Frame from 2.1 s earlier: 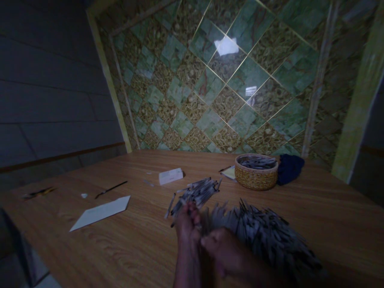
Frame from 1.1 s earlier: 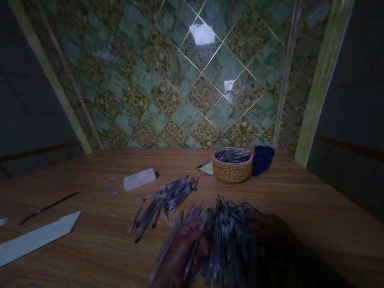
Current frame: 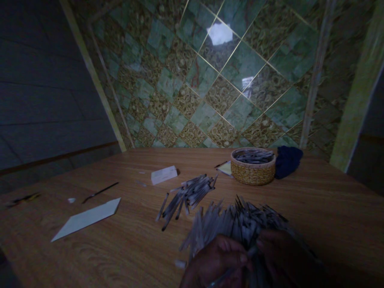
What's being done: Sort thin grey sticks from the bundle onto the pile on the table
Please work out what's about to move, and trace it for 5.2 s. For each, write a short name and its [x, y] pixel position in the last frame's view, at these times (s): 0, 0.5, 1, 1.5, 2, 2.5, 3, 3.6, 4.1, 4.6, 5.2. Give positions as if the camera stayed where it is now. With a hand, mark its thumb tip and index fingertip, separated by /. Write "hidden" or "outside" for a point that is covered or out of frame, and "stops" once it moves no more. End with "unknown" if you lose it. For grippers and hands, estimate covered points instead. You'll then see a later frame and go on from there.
thin grey stick: [234, 267] [235, 267] [234, 267] [235, 266] [229, 259] [221, 236] [237, 255] [241, 256] [214, 232] hidden hidden
left hand: [247, 259]/[251, 272] [246, 258]/[252, 271] [245, 260]/[250, 271] [245, 260]/[250, 271] [240, 249]/[243, 260] [227, 225]/[222, 241] [247, 249]/[248, 265] [248, 254]/[249, 269] [218, 225]/[215, 233] unknown
right hand: [255, 242]/[263, 261] [256, 241]/[263, 261] [253, 246]/[253, 249] [254, 250]/[254, 249] [263, 237]/[263, 236] [268, 222]/[268, 223] [258, 237]/[258, 233] [259, 238]/[258, 234] [283, 206]/[285, 203] [280, 221]/[280, 216] [272, 213]/[273, 213]

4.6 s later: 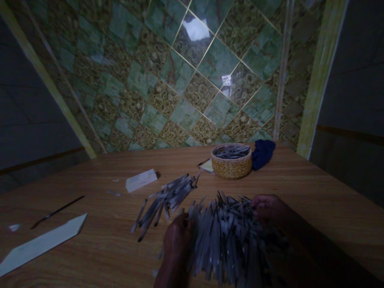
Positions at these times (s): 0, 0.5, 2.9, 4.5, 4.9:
thin grey stick: hidden hidden hidden [201, 236] [186, 243]
right hand: [254, 213]/[254, 209] [246, 207]/[248, 207] [250, 213]/[246, 215] unknown

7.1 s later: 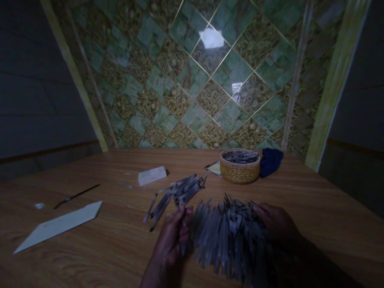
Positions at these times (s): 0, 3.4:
thin grey stick: [183, 228] [215, 250]
right hand: [258, 208]/[257, 217] [236, 229]/[232, 229]

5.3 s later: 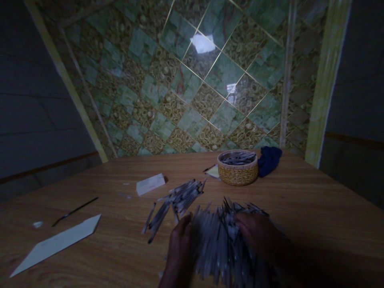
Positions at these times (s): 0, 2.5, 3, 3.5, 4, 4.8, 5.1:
thin grey stick: hidden hidden [173, 220] [232, 213] [227, 222] [189, 223] [185, 221]

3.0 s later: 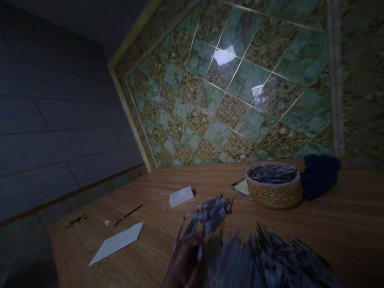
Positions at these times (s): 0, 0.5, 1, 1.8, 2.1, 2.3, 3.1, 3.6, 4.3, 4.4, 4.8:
thin grey stick: [202, 241] [268, 255] [263, 264] [217, 252] [212, 250] [177, 223] outside outside outside stops
left hand: [203, 238]/[204, 239] [267, 277]/[265, 268] [264, 263]/[267, 262] [209, 231]/[208, 231] [200, 227]/[196, 229] [175, 215]/[173, 216] [272, 279]/outside outside outside outside outside

